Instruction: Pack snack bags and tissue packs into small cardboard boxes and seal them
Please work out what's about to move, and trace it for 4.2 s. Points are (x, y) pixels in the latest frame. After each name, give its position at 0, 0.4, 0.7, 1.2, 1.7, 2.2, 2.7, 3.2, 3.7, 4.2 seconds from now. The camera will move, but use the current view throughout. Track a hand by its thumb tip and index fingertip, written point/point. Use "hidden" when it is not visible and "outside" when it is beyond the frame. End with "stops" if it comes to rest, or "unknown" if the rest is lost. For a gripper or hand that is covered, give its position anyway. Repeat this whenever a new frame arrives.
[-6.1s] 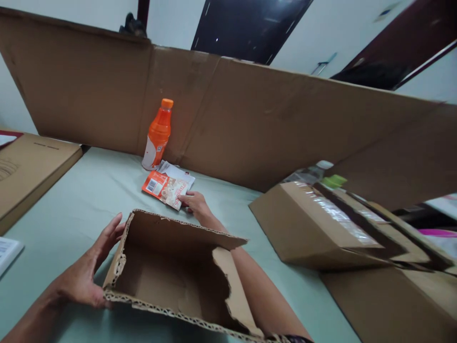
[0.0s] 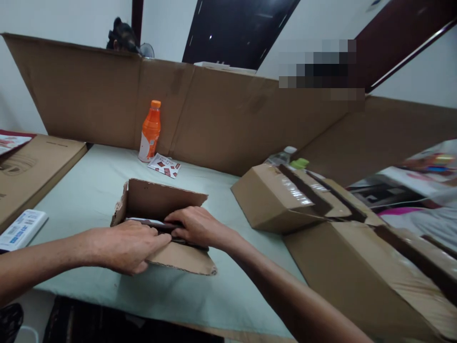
small cardboard box with notched flaps: hidden (167, 234) (164, 226) (167, 229) (167, 234) (160, 224) (162, 223) (160, 226) (155, 219) (275, 278)
white packet with dark red squares: (151, 226) (160, 233) (159, 228) (158, 229) (162, 231) hidden hidden hidden hidden hidden
white packet with dark red squares: (165, 166) (165, 166) (165, 164) (168, 172) (174, 191) (151, 225) (158, 221) hidden hidden hidden
right hand: (174, 228)/(165, 225) (195, 180)/(190, 184) (175, 170)/(176, 165) (169, 169)/(171, 170) (209, 202)/(196, 206) (165, 225)/(157, 220) (189, 196)/(184, 200) (188, 243)/(177, 218) (183, 252)/(174, 215) (300, 323)/(314, 285)

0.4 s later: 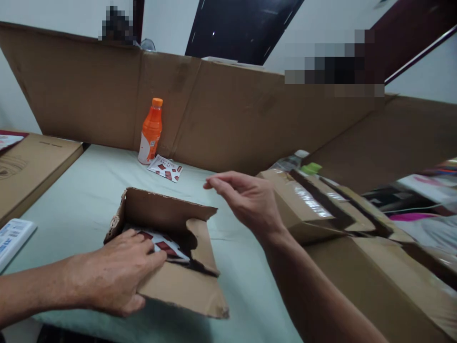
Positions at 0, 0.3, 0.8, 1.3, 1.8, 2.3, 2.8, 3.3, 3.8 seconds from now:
small cardboard box with notched flaps: (168, 250) (164, 239) (169, 243) (168, 249) (162, 243) (163, 237) (160, 240) (155, 232) (294, 305)
white packet with dark red squares: (166, 169) (165, 166) (169, 175) (179, 207) (150, 240) (158, 237) hidden hidden hidden
left hand: (141, 292)/(158, 263) (145, 279)/(169, 258) (143, 291)/(167, 253) (138, 274)/(165, 254) (122, 264)/(142, 250) (123, 239)/(129, 213) (127, 225)/(138, 218) (116, 233)/(131, 212) (230, 258)/(254, 250)
right hand: (201, 189)/(194, 193) (176, 172)/(177, 167) (169, 172)/(172, 173) (221, 220)/(205, 225) (166, 240)/(157, 233) (194, 206)/(187, 210) (192, 261)/(180, 231) (187, 271)/(177, 226) outside/(343, 318)

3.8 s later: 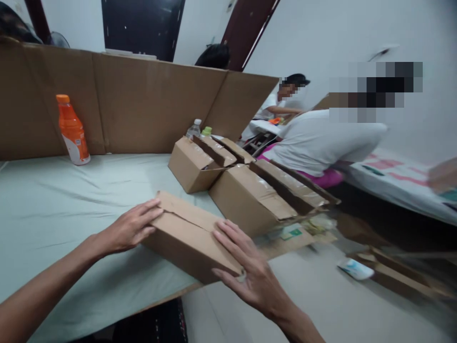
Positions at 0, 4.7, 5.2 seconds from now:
left hand: (151, 225)/(165, 212) outside outside

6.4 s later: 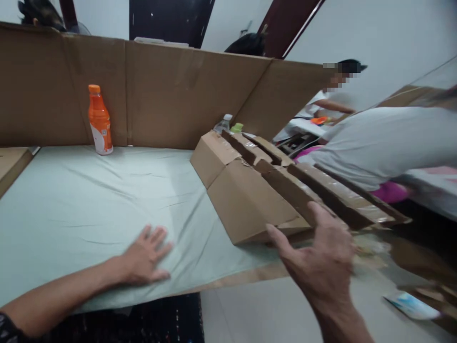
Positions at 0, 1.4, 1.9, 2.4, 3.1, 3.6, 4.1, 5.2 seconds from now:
small cardboard box with notched flaps: (258, 203) (147, 206) (141, 222) (150, 231) (167, 247) (166, 248) (138, 222) (135, 218)
orange and clear snack bag: hidden hidden hidden hidden hidden hidden (115, 219) (117, 231)
white packet with dark red squares: hidden hidden (124, 239) (124, 239) (124, 239) (131, 242) hidden (120, 170)
white packet with dark red squares: hidden hidden (132, 223) (124, 226) (129, 228) (125, 228) hidden (79, 161)
right hand: (264, 223)/(301, 201) (158, 224)/(152, 205) (160, 247)/(146, 252) (144, 239)/(132, 241) (147, 242)/(141, 240) (145, 229)/(144, 237) unknown

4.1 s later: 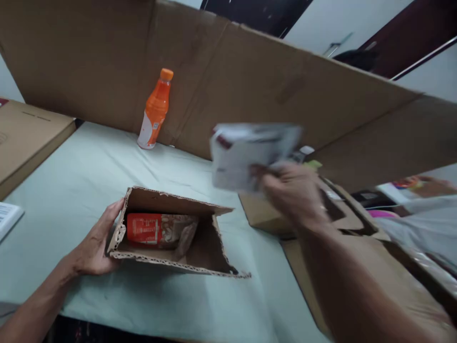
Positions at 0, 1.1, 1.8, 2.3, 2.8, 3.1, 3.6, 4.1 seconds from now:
small cardboard box with notched flaps: (171, 233) (171, 237) (172, 234) (177, 241) (14, 113) (21, 105) (63, 91) (63, 91)
orange and clear snack bag: (161, 232) (152, 240) (192, 133) (168, 158) stops
small taped cardboard box: (268, 212) (268, 212) (268, 212) (268, 212) (268, 212) (268, 212) (268, 212) (300, 193)
left hand: (126, 251)/(123, 200) (125, 250)/(119, 198) (122, 258)/(121, 202) (126, 264)/(122, 199) (21, 129)/outside (17, 114)/outside (88, 175)/(69, 148) (111, 223)/(114, 205)

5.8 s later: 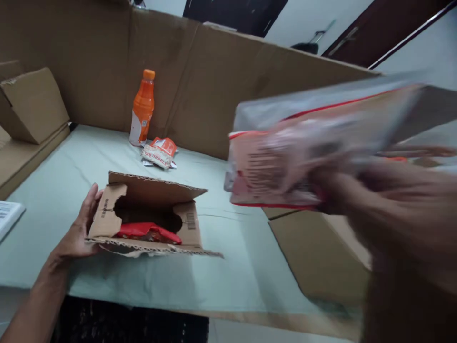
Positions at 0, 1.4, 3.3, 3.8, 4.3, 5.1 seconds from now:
small taped cardboard box: (149, 217) (150, 216) hidden hidden hidden (31, 154)
red snack bag: (149, 232) (241, 132) (164, 155) stops
brown cardboard box with taped flaps: (321, 255) (321, 255) (321, 255) (321, 255) (338, 248) (185, 243)
left hand: (113, 250)/(98, 186) (122, 244)/(109, 186) unknown

